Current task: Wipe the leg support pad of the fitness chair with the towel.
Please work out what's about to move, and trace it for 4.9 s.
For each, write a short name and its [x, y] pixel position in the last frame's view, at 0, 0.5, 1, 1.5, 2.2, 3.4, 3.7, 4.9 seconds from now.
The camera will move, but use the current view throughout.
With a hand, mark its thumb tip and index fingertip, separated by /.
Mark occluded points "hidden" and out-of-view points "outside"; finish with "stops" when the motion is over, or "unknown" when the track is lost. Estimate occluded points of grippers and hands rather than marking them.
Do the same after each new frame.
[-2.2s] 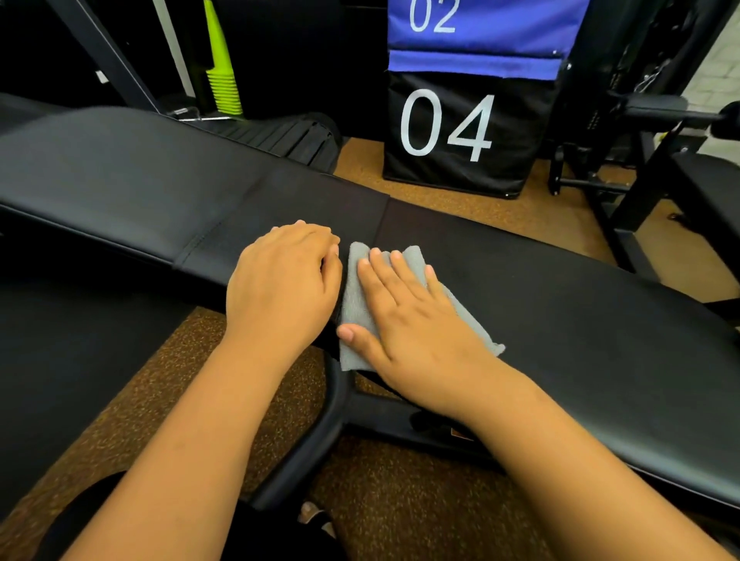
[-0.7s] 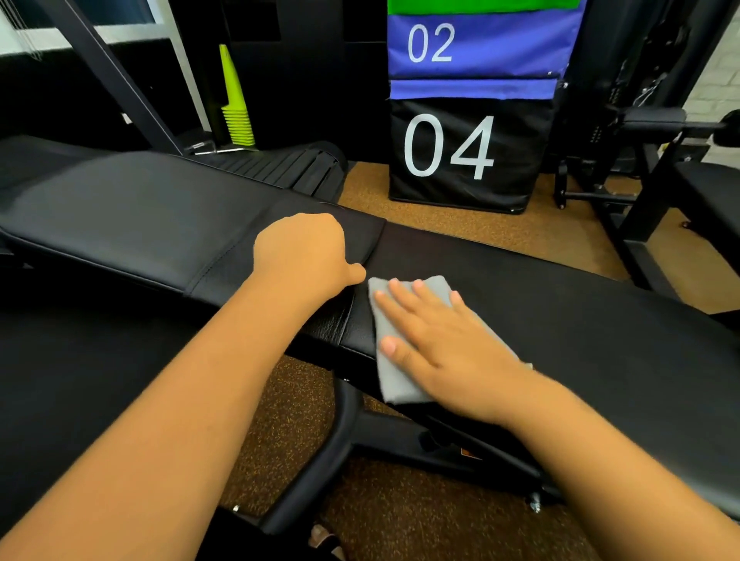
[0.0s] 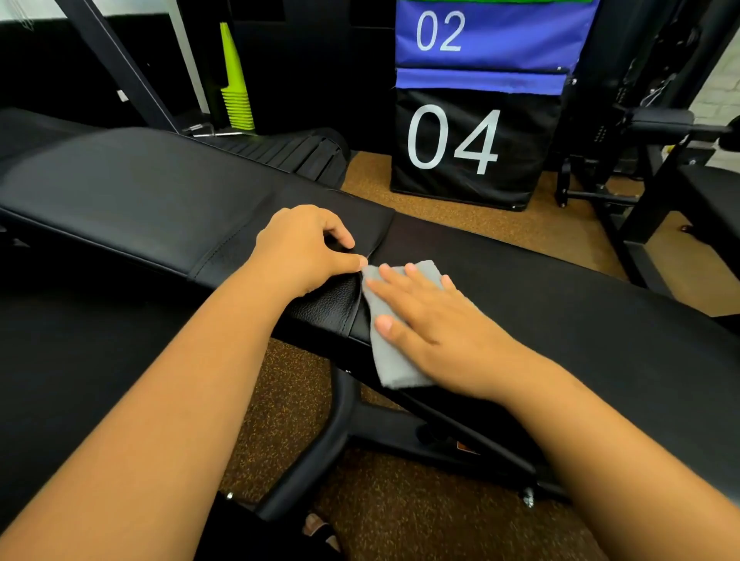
gray towel: [416, 324] [426, 366] [435, 319] [432, 338] [486, 292] [431, 283] [486, 265] [432, 243]
left hand: [369, 260]/[353, 247] [375, 254]/[352, 247] [362, 226]/[350, 242] [365, 232]/[352, 243] [375, 249]/[356, 243] [373, 251]/[356, 246] [373, 250]/[355, 245] [356, 236]/[356, 238]
right hand: [381, 315]/[369, 271] [384, 373]/[371, 310] [398, 308]/[399, 262] [394, 326]/[395, 276] [459, 283]/[463, 253] [393, 274]/[403, 241] [457, 254]/[462, 255] [396, 232]/[407, 212]

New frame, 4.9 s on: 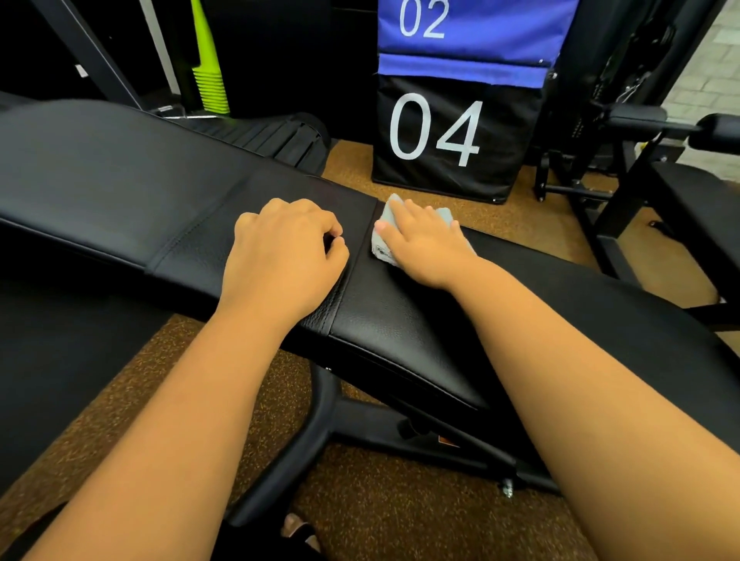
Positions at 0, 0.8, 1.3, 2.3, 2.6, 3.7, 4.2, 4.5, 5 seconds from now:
gray towel: [416, 235] [453, 260] [481, 292] [554, 357] [562, 406] [563, 421] [572, 414] [565, 417] [539, 390]
left hand: [337, 226]/[337, 228] [339, 230]/[337, 227] [341, 230]/[338, 231] [348, 233]/[346, 225] [497, 322]/[492, 313] [588, 325]/[583, 312] [620, 412]/[570, 346] [612, 446]/[573, 395] [581, 387]/[554, 344]
right hand: [380, 223]/[390, 202] [423, 251]/[431, 224] [446, 282]/[453, 248] [519, 345]/[519, 301] [518, 396]/[507, 326] [544, 379]/[513, 335] [671, 486]/[678, 438] stops

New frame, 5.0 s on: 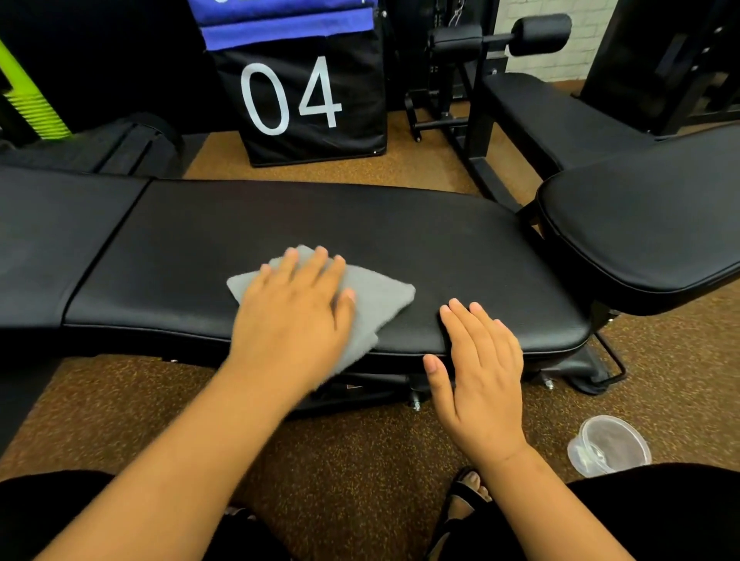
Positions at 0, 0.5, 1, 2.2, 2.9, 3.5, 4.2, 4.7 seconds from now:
gray towel: [320, 307] [330, 310] [332, 328] [293, 259] [309, 224] [316, 219] [318, 226] [300, 228]
left hand: [342, 290]/[335, 262] [360, 286]/[347, 251] [360, 337]/[344, 299] [321, 244]/[302, 207] [330, 210]/[313, 182] [340, 209]/[321, 183] [342, 216]/[327, 189] [323, 216]/[305, 189]
right hand: [434, 346]/[447, 306] [432, 347]/[446, 307] [432, 336]/[440, 306] [368, 282]/[373, 255] stops

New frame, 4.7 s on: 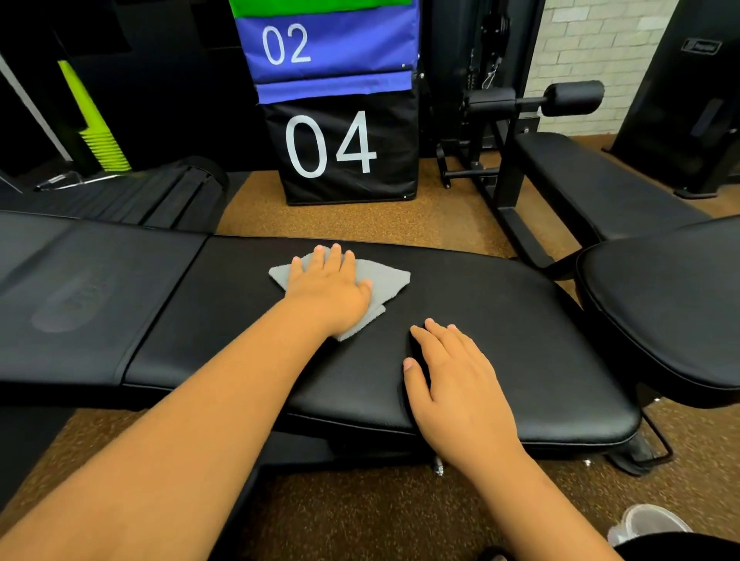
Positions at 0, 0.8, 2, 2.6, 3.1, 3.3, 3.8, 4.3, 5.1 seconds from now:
gray towel: [340, 288] [358, 285] [400, 338] [409, 365] [470, 360] [446, 368] [461, 387] [510, 409] [493, 418]
left hand: [363, 279]/[347, 250] [380, 275]/[361, 248] [324, 302]/[317, 274] [324, 303]/[315, 273] [324, 302]/[315, 274] [323, 302]/[315, 275] [415, 440]/[406, 404] [399, 440]/[398, 400] [399, 439]/[397, 401]
right hand: [410, 358]/[413, 326] [413, 363]/[413, 325] [360, 338]/[357, 300] [372, 361]/[367, 319] [429, 345]/[432, 314] [410, 358]/[405, 320] [420, 384]/[421, 352] [470, 403]/[467, 369] [458, 423]/[452, 378]

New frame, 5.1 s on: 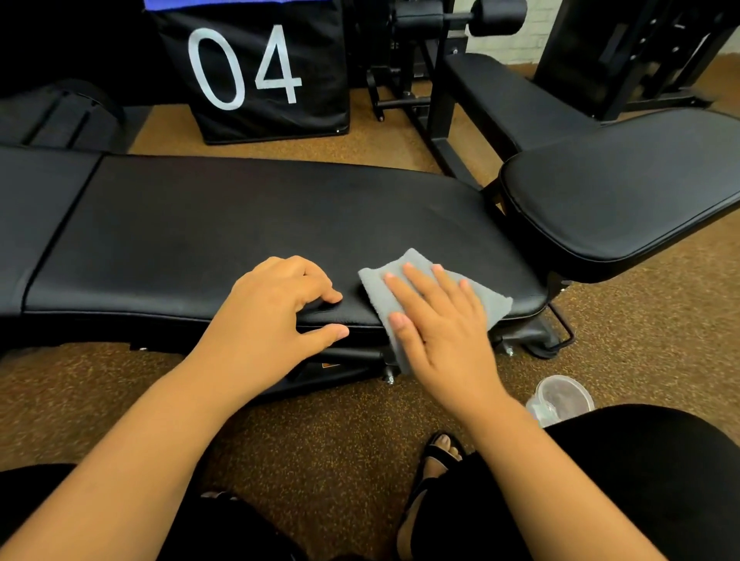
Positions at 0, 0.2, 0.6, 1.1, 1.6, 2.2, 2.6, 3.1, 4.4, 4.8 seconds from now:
gray towel: [429, 303] [493, 299] [457, 298] [438, 296] [429, 302] [427, 299] [500, 283] [502, 279] [456, 265] [502, 258]
left hand: [346, 330]/[341, 300] [346, 330]/[337, 301] [348, 326]/[334, 276] [361, 317]/[335, 271] [362, 317]/[336, 271] [362, 318]/[336, 272] [364, 316]/[337, 273] [364, 315]/[338, 273] [351, 253]/[334, 253] [348, 254]/[332, 252]
right hand: [399, 310]/[392, 276] [471, 288]/[464, 265] [431, 298]/[426, 266] [412, 293]/[404, 264] [397, 317]/[394, 278] [399, 298]/[393, 266] [474, 266]/[473, 248] [478, 263]/[479, 241] [418, 255]/[427, 233] [474, 248]/[478, 227]

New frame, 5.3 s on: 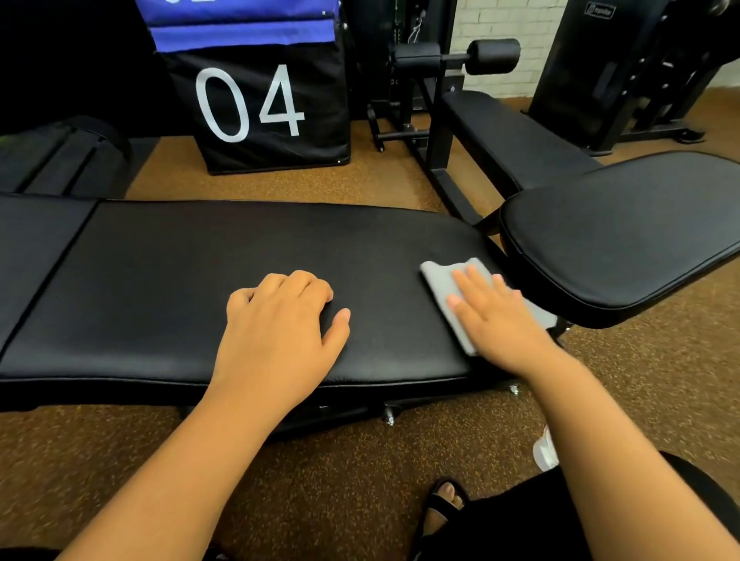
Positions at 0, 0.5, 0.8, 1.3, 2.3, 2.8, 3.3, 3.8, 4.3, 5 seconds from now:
gray towel: [481, 304] [435, 336] [507, 323] [485, 308] [386, 323] [383, 280] [387, 272] [376, 273] [391, 310] [401, 285]
left hand: [341, 306]/[326, 304] [341, 306]/[326, 303] [340, 306]/[325, 303] [331, 301]/[325, 301] [335, 262]/[342, 258] [414, 287]/[404, 252] [420, 276]/[408, 245] [408, 271]/[397, 240] [424, 310]/[414, 269] [432, 286]/[422, 251]
right hand: [451, 297]/[456, 269] [410, 339]/[407, 291] [477, 307]/[485, 284] [461, 299]/[460, 273] [355, 314]/[349, 278] [479, 317]/[487, 293] [485, 321]/[486, 297] stops

